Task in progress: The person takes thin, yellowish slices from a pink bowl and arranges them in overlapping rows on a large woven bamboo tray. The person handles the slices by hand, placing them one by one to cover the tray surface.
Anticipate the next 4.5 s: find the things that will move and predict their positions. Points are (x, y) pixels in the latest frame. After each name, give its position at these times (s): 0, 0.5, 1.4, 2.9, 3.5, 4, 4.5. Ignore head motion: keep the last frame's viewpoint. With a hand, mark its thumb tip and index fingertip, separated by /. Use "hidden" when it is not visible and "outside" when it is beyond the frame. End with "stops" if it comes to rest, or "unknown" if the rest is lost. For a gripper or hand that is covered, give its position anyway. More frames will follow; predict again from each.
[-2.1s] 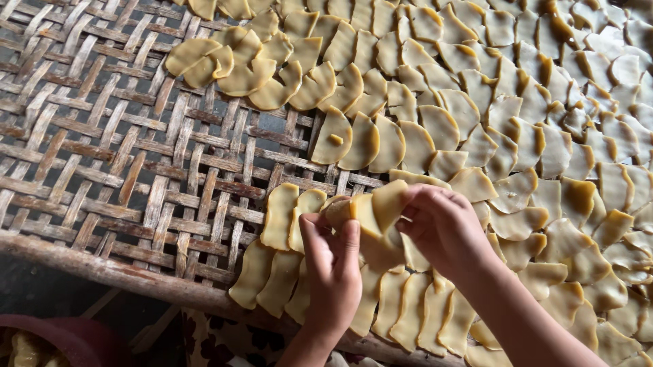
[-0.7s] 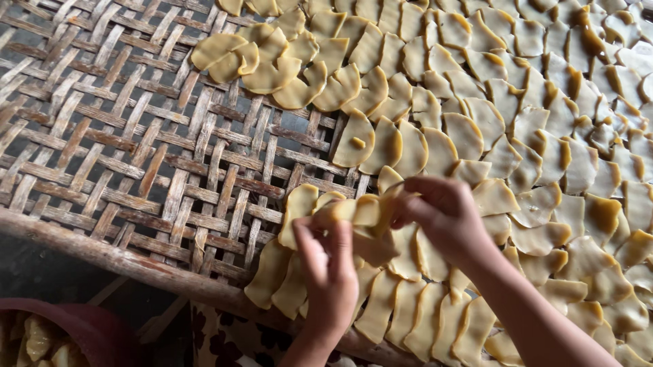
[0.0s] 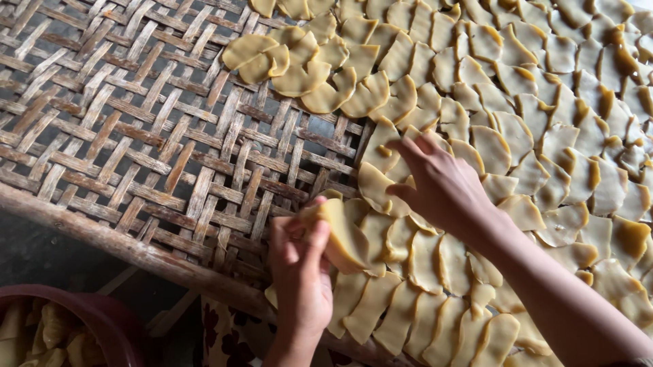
stack of smooth yellow slices: (342, 234) (329, 215) (327, 223) (342, 202) (340, 199) (243, 192) (317, 197)
thin yellow slice: hidden (371, 203) (346, 182) (342, 190) stops
thin yellow slice: hidden hidden hidden hidden (348, 184) (389, 128) (360, 144)
left hand: (319, 227)/(315, 219) (310, 215)/(312, 211) (307, 212)/(311, 213) (328, 189)/(325, 186) (325, 187)/(323, 185) (197, 198)/(216, 185) (302, 188)/(299, 185)
right hand: (388, 193)/(391, 154) (390, 197)/(386, 189) (348, 189)/(344, 172) (352, 181)/(342, 179) (355, 187)/(353, 177) (398, 113)/(403, 94) (354, 138)/(359, 102)

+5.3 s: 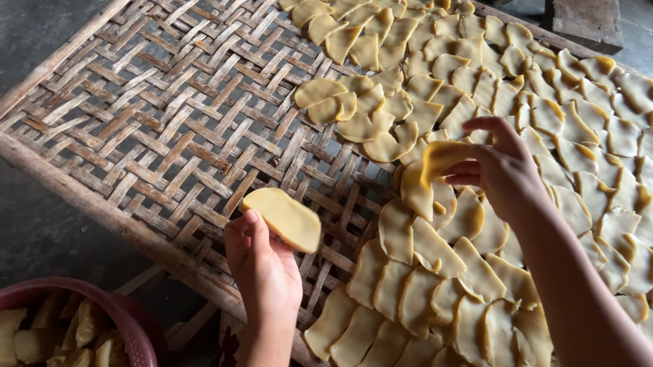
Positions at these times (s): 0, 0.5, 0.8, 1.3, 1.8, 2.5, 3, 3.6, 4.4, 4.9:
stack of smooth yellow slices: (284, 218) (339, 230) (355, 235) (310, 214) (298, 254) (342, 264) (286, 269) (302, 299) (304, 251) (268, 241)
thin yellow slice: (441, 159) (392, 182) stops
thin yellow slice: hidden hidden hidden (383, 185) (366, 222) (362, 218) (362, 218) (362, 218) hidden hidden
thin yellow slice: hidden hidden hidden hidden hidden hidden (352, 282) (313, 348) (346, 258) (320, 231)
left hand: (248, 213)/(259, 214) (316, 226)/(317, 225) (354, 241)/(350, 240) (277, 223)/(282, 216) (261, 243)/(272, 245) (350, 272)/(326, 239) (250, 283)/(264, 271) (276, 302)/(283, 299) (282, 252)/(292, 246) (242, 243)/(254, 239)
right hand: (461, 144)/(460, 127) (385, 187)/(384, 155) (365, 248)/(369, 235) (395, 185)/(400, 167) (366, 221)/(376, 162) (357, 268)/(350, 253) (374, 242)/(388, 217) (331, 289)/(335, 263) (350, 244)/(355, 222) (343, 220)/(348, 172)

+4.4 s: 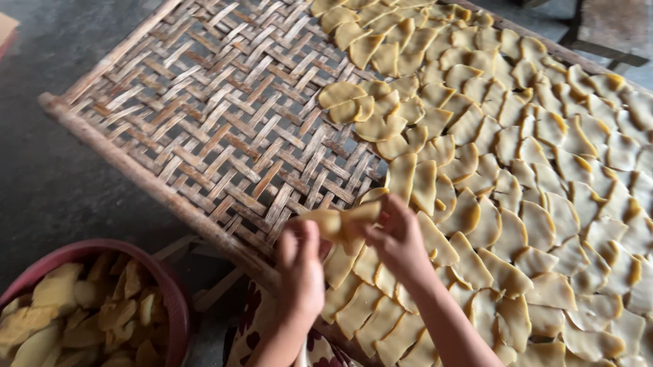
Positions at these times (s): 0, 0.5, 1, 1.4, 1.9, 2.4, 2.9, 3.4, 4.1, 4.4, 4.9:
stack of smooth yellow slices: (322, 224) (293, 213) (339, 219) (345, 205) (313, 167) (364, 148) hidden hidden hidden hidden hidden
ragged clump of yellow slices: (24, 324) (24, 324) (24, 324) (24, 324) (24, 324) (24, 324) (24, 324) (24, 324) (38, 302) (60, 306) (216, 260)
thin yellow slice: (360, 217) (354, 201) (353, 195) stops
thin yellow slice: hidden hidden hidden (349, 195) (384, 157) (378, 157) hidden hidden hidden hidden hidden
left hand: (304, 222)/(313, 220) (272, 211)/(281, 211) (333, 217)/(335, 211) (330, 199)/(336, 203) (292, 157)/(301, 160) (353, 151)/(358, 135) (259, 193)/(254, 173) (73, 314)/(37, 307) (97, 295)/(79, 295) (133, 291)/(146, 273) (244, 263)/(247, 246)
right hand: (363, 223)/(368, 204) (358, 202)/(366, 160) (349, 217)/(347, 212) (365, 206)/(359, 198) (389, 163)/(399, 126) (387, 169)/(385, 151) (272, 201)/(269, 175) (134, 287)/(133, 272) (124, 288)/(125, 278) (146, 266)/(141, 258) (268, 244)/(262, 239)

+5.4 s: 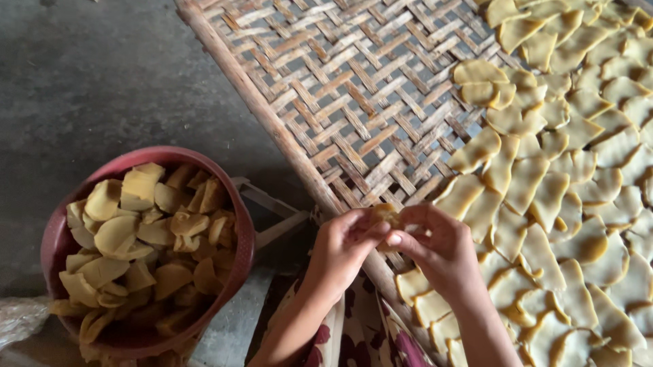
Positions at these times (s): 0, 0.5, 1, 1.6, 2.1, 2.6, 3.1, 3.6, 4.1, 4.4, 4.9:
ragged clump of yellow slices: (385, 221) (390, 226) (354, 217) (381, 238) (391, 244) (333, 229) (366, 242) (394, 247) (392, 245) (386, 243) (387, 241)
left hand: (387, 232)/(388, 221) (386, 224)/(392, 220) (332, 209)/(342, 207) (375, 241)/(380, 237) (383, 246)/(391, 248) (311, 234)/(319, 229) (340, 240)/(344, 239) (387, 256)/(389, 253) (375, 251)/(379, 248) (360, 248)/(367, 245) (364, 247)/(373, 246)
right hand: (393, 235)/(395, 221) (409, 231)/(407, 222) (426, 224)/(426, 207) (398, 258)/(403, 232) (409, 243)/(403, 229) (427, 235)/(427, 223) (426, 284)/(411, 254) (403, 262)/(405, 245) (401, 251)/(406, 243) (418, 241)/(426, 236) (402, 247)/(412, 232)

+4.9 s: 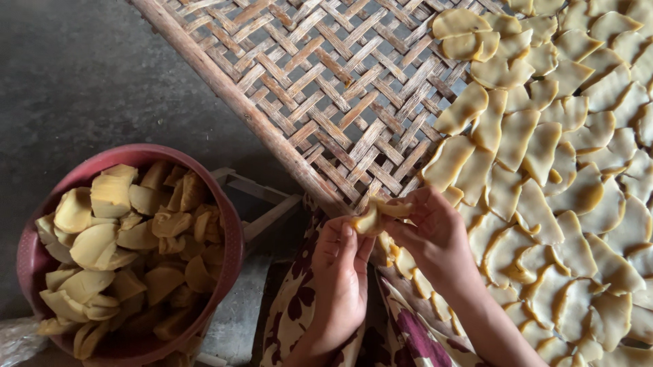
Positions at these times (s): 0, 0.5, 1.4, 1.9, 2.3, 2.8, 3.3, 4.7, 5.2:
ragged clump of yellow slices: (369, 218) (366, 216) (376, 207) (385, 213) (380, 220) (319, 215) (349, 221) (358, 212) (291, 216)
small torn yellow slice: hidden hidden hidden hidden hidden hidden hidden (385, 201) (372, 189)
left hand: (347, 228)/(357, 225) (343, 226)/(352, 223) (347, 218)/(357, 210) (357, 216)/(364, 213) (353, 223)/(361, 218) (285, 223)/(293, 219) (322, 224)/(326, 222) (334, 217)/(348, 214) (259, 231)/(267, 225)
right hand: (385, 223)/(396, 205) (381, 229)/(393, 207) (383, 219)/(396, 204) (403, 216)/(415, 201) (422, 216)/(439, 197) (422, 239)/(410, 222) (396, 230)/(398, 226) (375, 216)/(383, 202) (396, 187)/(401, 169)

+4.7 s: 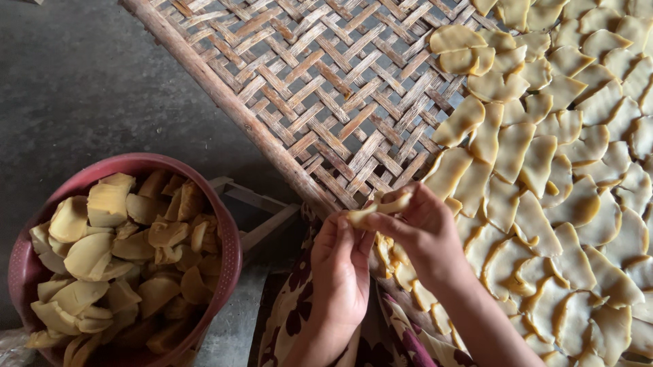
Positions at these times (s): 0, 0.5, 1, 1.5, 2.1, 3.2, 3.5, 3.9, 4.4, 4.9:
ragged clump of yellow slices: (363, 215) (296, 219) (322, 222) (354, 222) (366, 226) (333, 212) (320, 202) (353, 201) (338, 197) (338, 197)
small torn yellow slice: (393, 203) (379, 192) (361, 216) (366, 214) (366, 214) (366, 214) (366, 214) hidden hidden hidden
small torn yellow slice: hidden hidden hidden hidden hidden (408, 183) (408, 199) (379, 199) (365, 200) (365, 200)
left hand: (339, 220)/(353, 217) (264, 234)/(272, 228) (301, 228)/(307, 223) (340, 225)/(349, 224) (364, 228)/(368, 225) (307, 209)/(308, 215) (314, 185)/(317, 195) (347, 198)/(345, 186) (315, 197)/(310, 178) (140, 220)/(115, 214)
right hand: (380, 219)/(387, 205) (400, 192)/(405, 173) (373, 244)/(373, 233) (391, 257)/(380, 241) (376, 231)/(372, 214) (413, 187)/(422, 161) (407, 202)/(396, 175) (378, 213)/(361, 174) (399, 211)/(381, 184) (199, 234)/(187, 213)

